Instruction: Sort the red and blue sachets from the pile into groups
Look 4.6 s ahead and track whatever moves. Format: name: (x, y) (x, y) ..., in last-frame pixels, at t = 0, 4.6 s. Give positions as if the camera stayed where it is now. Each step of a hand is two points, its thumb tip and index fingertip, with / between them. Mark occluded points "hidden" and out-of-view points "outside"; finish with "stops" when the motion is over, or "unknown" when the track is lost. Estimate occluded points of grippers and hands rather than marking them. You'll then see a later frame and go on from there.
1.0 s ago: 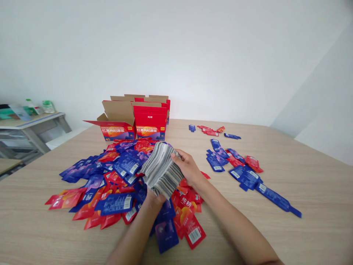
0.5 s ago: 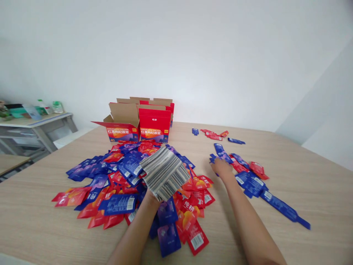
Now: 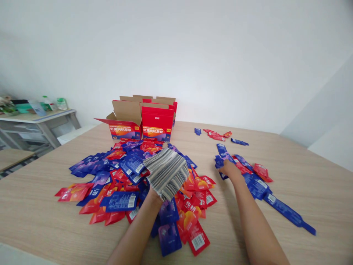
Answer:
thick stack of silver-edged sachets: (167, 173) (150, 163)
left hand: (163, 167)/(168, 168) (140, 161)/(148, 156)
right hand: (218, 169)/(221, 164) (183, 188)/(170, 182)

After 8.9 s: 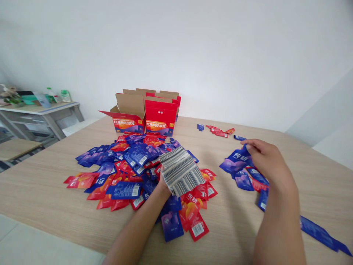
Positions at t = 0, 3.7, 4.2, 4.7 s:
thick stack of silver-edged sachets: (181, 172) (170, 166) (170, 168) hidden
right hand: (248, 146)/(239, 143) (169, 182)/(169, 165) (170, 179)/(169, 161) (176, 173)/(169, 164)

